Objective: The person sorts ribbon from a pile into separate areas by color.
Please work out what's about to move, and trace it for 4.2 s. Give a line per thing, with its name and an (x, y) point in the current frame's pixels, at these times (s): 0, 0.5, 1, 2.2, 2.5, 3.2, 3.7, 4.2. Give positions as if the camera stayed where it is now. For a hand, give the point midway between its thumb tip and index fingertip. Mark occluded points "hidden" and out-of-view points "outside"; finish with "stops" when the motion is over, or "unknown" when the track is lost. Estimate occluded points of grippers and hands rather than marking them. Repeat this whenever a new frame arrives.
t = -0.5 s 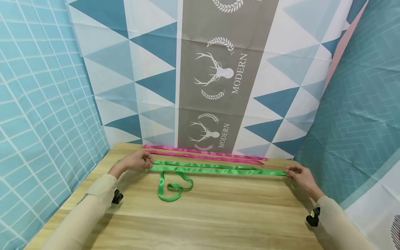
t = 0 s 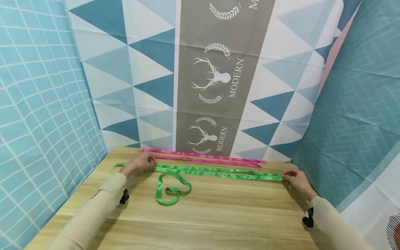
green satin ribbon: (173, 188) (173, 188) (173, 188) (176, 192) (178, 189) (177, 181) (180, 186) (185, 173)
left hand: (150, 166) (149, 171) (157, 170) (172, 188) (171, 185) (170, 177) (172, 184) (163, 176)
right hand: (281, 176) (282, 176) (259, 159) (179, 183) (183, 183) (186, 170) (183, 190) (198, 174)

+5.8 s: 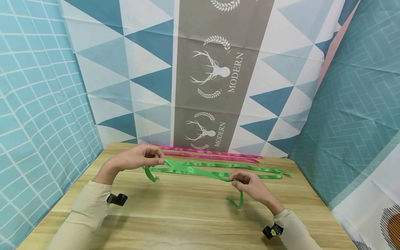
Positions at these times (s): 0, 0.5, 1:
green satin ribbon: (197, 172) (201, 169) (205, 172)
left hand: (157, 164) (153, 162) (145, 167)
right hand: (228, 182) (241, 179) (258, 178)

